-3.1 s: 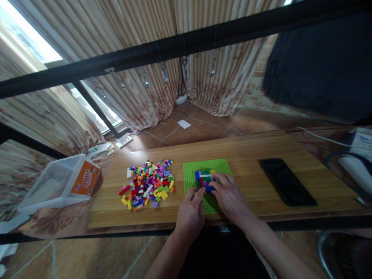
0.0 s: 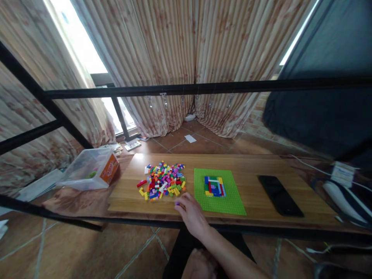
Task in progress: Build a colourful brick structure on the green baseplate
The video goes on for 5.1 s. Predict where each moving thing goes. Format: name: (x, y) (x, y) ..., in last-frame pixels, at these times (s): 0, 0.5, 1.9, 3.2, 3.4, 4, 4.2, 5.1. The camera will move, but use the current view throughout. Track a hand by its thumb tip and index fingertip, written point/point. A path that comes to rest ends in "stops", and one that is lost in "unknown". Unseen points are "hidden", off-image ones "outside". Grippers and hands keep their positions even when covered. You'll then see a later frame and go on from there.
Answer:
small purple brick: (176, 203) (225, 194) hidden (183, 191) stops
small orange brick: (184, 190) (184, 190) (185, 187) (235, 193) (230, 191) (214, 185) stops
left hand: (218, 275)/(220, 268) (217, 277)/(218, 272) (220, 263)/(217, 275) (212, 216)/(218, 218) (210, 197)/(214, 189) (212, 193)/(214, 185) stops
right hand: (178, 206)/(175, 206) (227, 196)/(225, 194) (176, 187)/(176, 183) (238, 187)/(234, 191) (232, 184)/(228, 188) (216, 182)/(215, 187) (217, 183)/(216, 186) (219, 187)/(217, 185)

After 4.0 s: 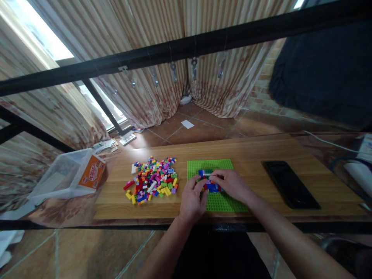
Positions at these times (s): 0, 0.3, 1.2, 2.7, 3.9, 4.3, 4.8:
right hand: (210, 177)/(210, 183) (211, 178)/(211, 181) (214, 183)/(212, 180) stops

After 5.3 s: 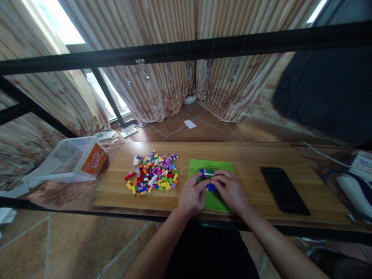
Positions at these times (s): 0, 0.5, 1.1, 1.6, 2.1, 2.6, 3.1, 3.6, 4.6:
left hand: (204, 190)/(211, 182) (205, 190)/(212, 182) (205, 190)/(211, 181) (205, 190)/(211, 182) (205, 190)/(211, 181) (204, 190)/(211, 181) (205, 189)/(211, 181) (206, 193)/(213, 181) (170, 202)/(171, 188)
right hand: (213, 180)/(210, 181) (214, 182)/(212, 181) (213, 183)/(211, 179) (214, 182)/(212, 181) (214, 181)/(211, 182) (213, 182)/(211, 182) (217, 178)/(217, 176) (215, 180)/(216, 178) (210, 192)/(214, 176)

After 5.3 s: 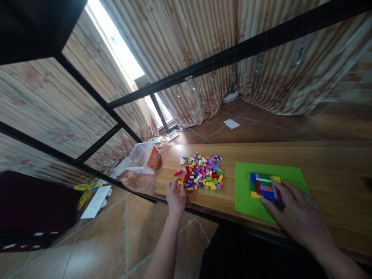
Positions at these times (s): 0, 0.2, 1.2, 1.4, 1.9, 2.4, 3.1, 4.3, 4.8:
red brick: (181, 182) (183, 178) (246, 182) (246, 183) (222, 195) (204, 190) hidden hidden (204, 188)
left hand: (181, 185)/(180, 178) (185, 178)/(186, 173) (245, 184)/(250, 184) (247, 186)/(250, 185) (220, 200)/(226, 200) (200, 190)/(205, 189) (209, 184)/(212, 178) (211, 188)/(214, 183) (178, 185)/(178, 179)

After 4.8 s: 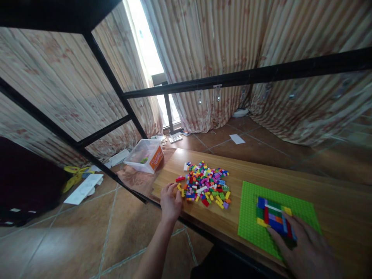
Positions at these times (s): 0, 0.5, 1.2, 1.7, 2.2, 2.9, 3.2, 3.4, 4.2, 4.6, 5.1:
small orange brick: (183, 187) (183, 187) (184, 182) (186, 177) (260, 207) stops
left hand: (178, 191)/(179, 185) (181, 196)/(182, 190) (187, 183)/(187, 184) (191, 182)/(189, 181) (260, 205)/(260, 203) (263, 204)/(259, 214) (262, 204)/(259, 209) (261, 204)/(258, 210) (231, 220)/(231, 227) (194, 211)/(195, 210) (206, 205)/(205, 201)

